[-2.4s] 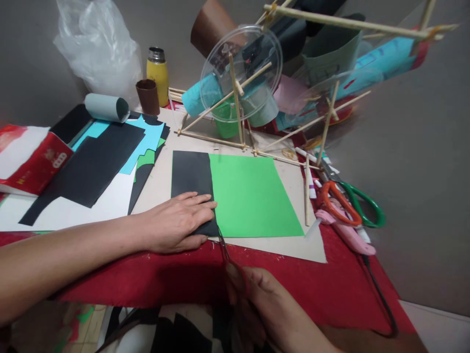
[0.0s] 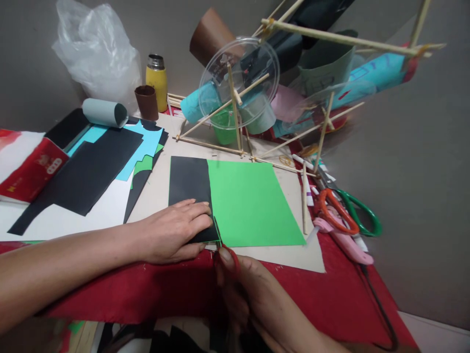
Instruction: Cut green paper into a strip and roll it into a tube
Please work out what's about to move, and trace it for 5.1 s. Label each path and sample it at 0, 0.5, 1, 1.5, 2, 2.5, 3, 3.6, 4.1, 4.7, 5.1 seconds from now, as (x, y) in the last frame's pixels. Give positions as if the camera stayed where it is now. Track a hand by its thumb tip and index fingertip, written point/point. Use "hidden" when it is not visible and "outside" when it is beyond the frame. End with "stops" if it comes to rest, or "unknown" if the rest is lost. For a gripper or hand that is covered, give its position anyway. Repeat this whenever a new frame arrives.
small red-handled scissors: (221, 245) (220, 241) (220, 238) (220, 236) (221, 233) (221, 233) (222, 230) (224, 232) (244, 213) (240, 212) (246, 223)
black paper rectangle: (191, 194) (191, 194) (190, 194) (189, 195) (189, 195) (188, 198) (188, 199) (188, 199) (190, 204) (193, 206) (190, 217)
large green paper sheet: (251, 204) (251, 204) (253, 203) (251, 203) (252, 205) (250, 203) (250, 204) (250, 206) (258, 207) (258, 208) (260, 214)
left hand: (202, 247)/(212, 234) (202, 246)/(211, 234) (204, 246)/(211, 236) (193, 241)/(211, 234) (191, 236)/(215, 222) (195, 240)/(217, 230) (197, 239)/(216, 232) (193, 240)/(216, 230) (213, 247)/(223, 241) (165, 169)/(167, 159) (189, 195)/(191, 197)
right hand: (224, 248)/(218, 284) (222, 242)/(216, 275) (220, 237)/(211, 268) (220, 237)/(211, 269) (224, 234)/(214, 266) (220, 234)/(213, 269) (224, 232)/(221, 278) (231, 236)/(223, 273) (236, 220)/(220, 223) (236, 222)/(216, 223) (238, 233)/(213, 233)

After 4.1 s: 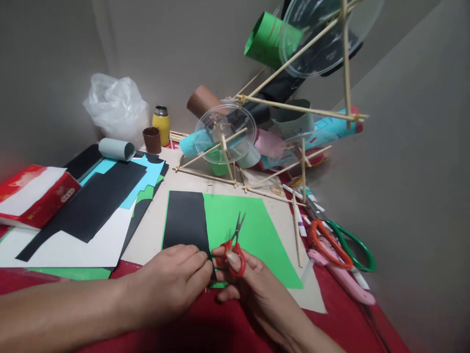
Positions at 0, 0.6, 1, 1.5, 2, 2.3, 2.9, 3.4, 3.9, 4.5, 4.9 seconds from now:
small red-handled scissors: (234, 244) (231, 243) (235, 254) (241, 253) (233, 272) (228, 284) (223, 280) (224, 282) (230, 278) (229, 270) (227, 266)
black paper rectangle: (187, 232) (189, 235) (187, 246) (183, 247) (182, 245) (182, 244) (182, 246) (179, 243) (177, 242) (181, 246) (182, 247)
left hand: (205, 277)/(216, 272) (165, 203)/(167, 193) (185, 225)/(187, 226) (190, 233)/(187, 227) (189, 233)/(186, 221) (188, 233)/(186, 222) (191, 237)/(189, 231) (186, 236)/(185, 228) (191, 236)/(185, 227) (193, 237)/(188, 224) (194, 237)/(190, 228)
right hand: (226, 251)/(213, 253) (227, 253)/(210, 253) (227, 264)/(207, 263) (233, 269)/(220, 280) unknown

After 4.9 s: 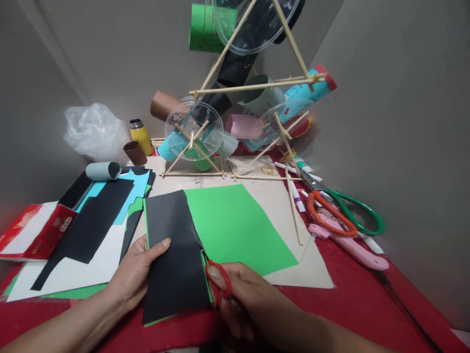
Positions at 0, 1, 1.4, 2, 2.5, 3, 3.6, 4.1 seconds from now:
small red-handled scissors: (209, 264) (206, 263) (206, 260) (206, 257) (206, 253) (205, 247) (204, 244) (206, 243)
left hand: (177, 241)/(177, 232) (173, 241)/(177, 240) (175, 243)/(177, 239) (175, 247)/(179, 245) (175, 249)/(179, 246) (175, 251)/(181, 245) (176, 252)/(183, 241) (176, 253)/(183, 242)
right hand: (206, 262)/(214, 306) (203, 264)/(213, 299) (204, 262)/(208, 297) (202, 258)/(206, 291) (201, 254)/(205, 286) (199, 251)/(204, 282) (200, 247)/(206, 277) (202, 246)/(210, 273)

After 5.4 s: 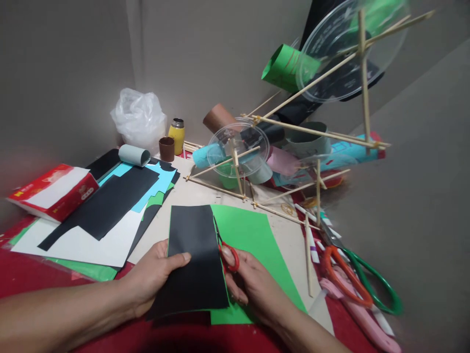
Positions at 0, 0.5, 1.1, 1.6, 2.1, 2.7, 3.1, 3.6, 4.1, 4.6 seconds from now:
small red-handled scissors: (222, 244) (221, 242) (223, 245) (217, 236) stops
black paper rectangle: (193, 256) (192, 255) (193, 254) (189, 254) (191, 255) (190, 254) (189, 257) (188, 260) (187, 260) (187, 265)
large green paper sheet: (254, 257) (252, 255) (253, 253) (250, 246) (249, 246) (247, 247) (247, 249) (247, 248) (247, 250) (248, 252)
left hand: (200, 255)/(202, 249) (198, 255)/(201, 247) (197, 256)/(201, 249) (196, 250)/(197, 243) (196, 249)/(198, 237) (195, 249)/(198, 240) (195, 247)/(197, 242) (189, 232)/(194, 238) (191, 231)/(196, 229) (193, 236)/(199, 238)
right hand: (222, 246)/(223, 275) (220, 244)/(221, 273) (222, 247)/(226, 278) (217, 237)/(220, 265) (215, 236)/(220, 265) (217, 235)/(221, 268) (216, 235)/(218, 263) (215, 237)/(217, 264) (216, 236)/(215, 264) (216, 235)/(212, 260)

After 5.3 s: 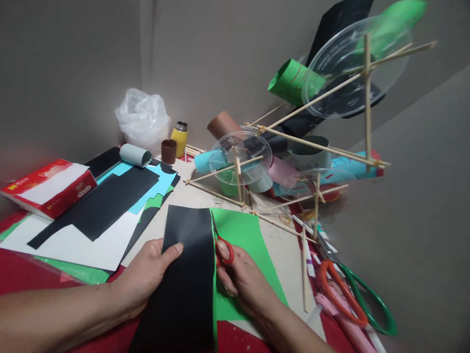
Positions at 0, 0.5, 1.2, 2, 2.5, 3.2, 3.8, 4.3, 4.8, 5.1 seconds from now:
black paper rectangle: (184, 275) (184, 275) (176, 254) (161, 222) (158, 238) (181, 245) (182, 264) stops
large green paper sheet: (245, 261) (244, 260) (230, 265) (230, 265) (230, 265) (230, 265) (230, 265) (240, 267) (259, 220) (260, 203)
narrow green paper piece: hidden hidden hidden (130, 178) (142, 185) (139, 200) (151, 228) (154, 237) stops
left hand: (191, 244)/(197, 245) (191, 246)/(196, 247) (177, 228)/(182, 227) (149, 202)/(152, 199) (155, 206)/(160, 207) (132, 177)/(141, 182) (149, 192)/(144, 174) (156, 207)/(158, 192) (171, 238)/(183, 215) (197, 249)/(202, 228)
right hand: (219, 239)/(216, 269) (218, 237)/(214, 263) (219, 237)/(221, 257) (177, 233)/(186, 242) (180, 217)/(188, 225) (196, 227)/(198, 228) (242, 233)/(239, 214) (255, 239)/(257, 231) (341, 228)/(330, 212) (342, 221)/(325, 209)

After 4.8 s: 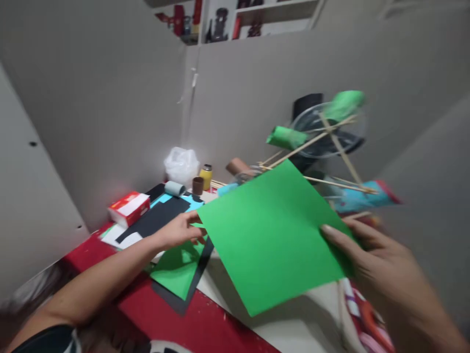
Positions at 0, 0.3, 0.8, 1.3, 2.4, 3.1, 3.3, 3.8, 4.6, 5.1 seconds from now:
large green paper sheet: (273, 233) (273, 220) (269, 250) (258, 303) (263, 282) (260, 279) (258, 279) (258, 279) (261, 280) (259, 283)
left hand: (207, 235)/(214, 223) (222, 234)/(227, 230) (223, 236)/(229, 236) (218, 272)/(232, 273) (240, 250)/(232, 252) (236, 249)/(229, 250) (234, 247)/(234, 239) (234, 242)/(238, 238) (239, 248)/(238, 251) (236, 252)/(235, 249)
right hand: (324, 232)/(323, 225) (325, 228)/(321, 223) (309, 253)/(299, 243) (312, 330)/(293, 310) (316, 307)/(320, 330) (317, 302)/(317, 321) (317, 302)/(319, 323) (314, 302)/(319, 315) (312, 304)/(315, 295) (311, 304)/(313, 294)

